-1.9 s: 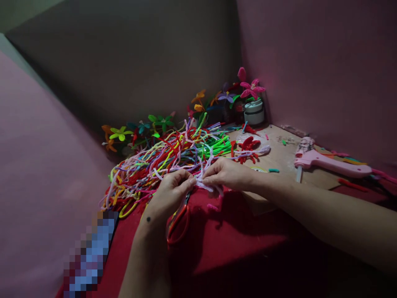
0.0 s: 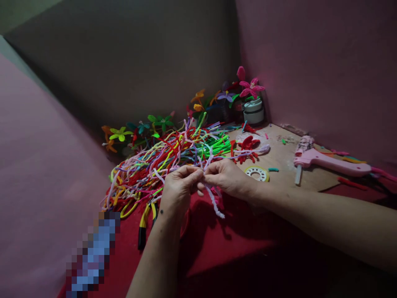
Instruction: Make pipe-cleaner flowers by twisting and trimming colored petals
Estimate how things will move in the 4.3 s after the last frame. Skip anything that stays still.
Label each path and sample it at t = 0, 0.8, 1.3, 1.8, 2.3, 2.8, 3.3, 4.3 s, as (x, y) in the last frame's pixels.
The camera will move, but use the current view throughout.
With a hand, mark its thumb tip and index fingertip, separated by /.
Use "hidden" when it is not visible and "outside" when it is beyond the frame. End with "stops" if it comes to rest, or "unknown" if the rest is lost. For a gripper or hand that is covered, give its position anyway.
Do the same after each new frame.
lavender pipe-cleaner petal: (204, 175) (202, 175) (198, 173) (195, 169) (201, 169) (199, 169) (201, 166) (198, 166)
left hand: (203, 171)/(202, 173) (201, 170)/(199, 175) (197, 166)/(194, 173) (194, 163)/(194, 170) (199, 164)/(198, 171) (198, 162)/(197, 172) (199, 163)/(199, 170) (198, 161)/(199, 169)
right hand: (201, 179)/(210, 186) (202, 184)/(203, 189) (196, 180)/(200, 186) (196, 177)/(199, 181) (200, 175)/(205, 183) (198, 174)/(206, 183) (198, 173)/(204, 180) (198, 171)/(204, 177)

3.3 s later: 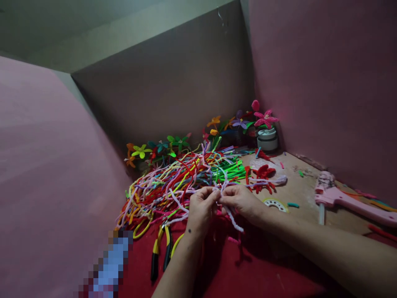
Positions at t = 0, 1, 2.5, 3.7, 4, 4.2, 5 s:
left hand: (220, 191)/(219, 197) (219, 190)/(218, 196) (230, 198)/(226, 209) (229, 200)/(225, 210) (229, 201)/(226, 210) (230, 201)/(226, 211) (235, 201)/(229, 209)
right hand: (217, 201)/(223, 209) (218, 199)/(223, 206) (222, 193)/(223, 194) (221, 190)/(220, 191) (221, 189)/(218, 189) (222, 187)/(219, 188) (224, 187)/(226, 188)

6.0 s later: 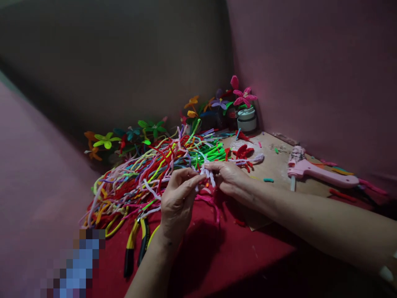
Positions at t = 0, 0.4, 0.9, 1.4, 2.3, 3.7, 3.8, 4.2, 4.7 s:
lavender pipe-cleaner petal: (206, 172) (208, 173) (208, 174) (205, 173) (201, 177) stops
left hand: (199, 186)/(207, 177) (210, 194)/(221, 192) (205, 191)/(211, 191) (205, 189)/(206, 189) (202, 190)/(205, 192) (202, 184)/(198, 186) (202, 184)/(199, 186) (201, 185)/(200, 177) (204, 194)/(201, 169)
right hand: (205, 167)/(206, 165) (206, 166)/(210, 164) (206, 167)/(208, 164) (202, 167)/(203, 166) (201, 175)/(201, 182) (199, 174)/(197, 175) (199, 175)/(195, 174) (199, 173)/(197, 172) (202, 171)/(202, 170)

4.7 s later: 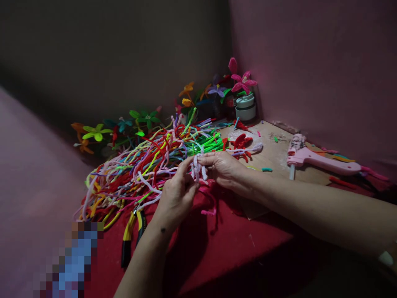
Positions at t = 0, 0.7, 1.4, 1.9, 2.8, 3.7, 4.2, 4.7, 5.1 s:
left hand: (199, 185)/(196, 159) (200, 177)/(199, 171) (193, 171)/(195, 171) (195, 173)/(194, 180) (190, 173)/(189, 176) (191, 173)/(189, 176) (195, 172)/(193, 174) (196, 174)/(196, 178) (195, 177)/(194, 179)
right hand: (197, 161)/(197, 161) (198, 162)/(197, 163) (196, 159)/(196, 161) (194, 158)/(196, 165) stops

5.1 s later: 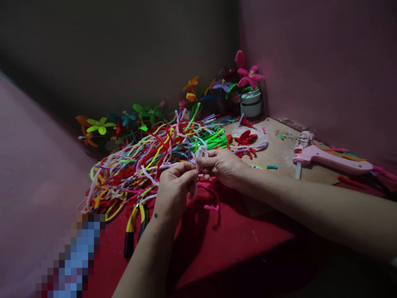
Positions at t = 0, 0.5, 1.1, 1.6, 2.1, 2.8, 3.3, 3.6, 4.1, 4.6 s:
lavender pipe-cleaner petal: (199, 161) (200, 160) (200, 157) (197, 162) (197, 164) (197, 162) (199, 164) (200, 167) (200, 169) (193, 164)
left hand: (199, 171)/(198, 174) (199, 170)/(198, 172) (200, 166)/(197, 169) (193, 164)/(191, 162) (195, 169)/(193, 172) (191, 165)/(186, 159) (205, 173)/(206, 176) (206, 178)/(204, 183) (208, 180)/(203, 185) (198, 170)/(196, 175)

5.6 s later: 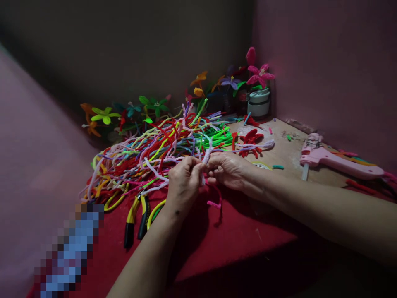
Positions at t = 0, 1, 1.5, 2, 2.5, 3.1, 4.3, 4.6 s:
lavender pipe-cleaner petal: (205, 162) (197, 162) (199, 165) (201, 164) (200, 164) (196, 168) (196, 168) (197, 171)
left hand: (202, 165)/(203, 169) (199, 160)/(200, 158) (200, 158)/(199, 161) (201, 162)/(202, 164) (204, 164)/(200, 171) (198, 159)/(193, 165) (194, 157)/(197, 163) (198, 165)/(200, 171)
right hand: (208, 169)/(208, 163) (200, 170)/(205, 174) (201, 174)/(207, 176) (203, 179)/(203, 179) (199, 177)/(204, 184) (196, 177)/(203, 183) (197, 172)/(200, 179) (200, 179)/(197, 183)

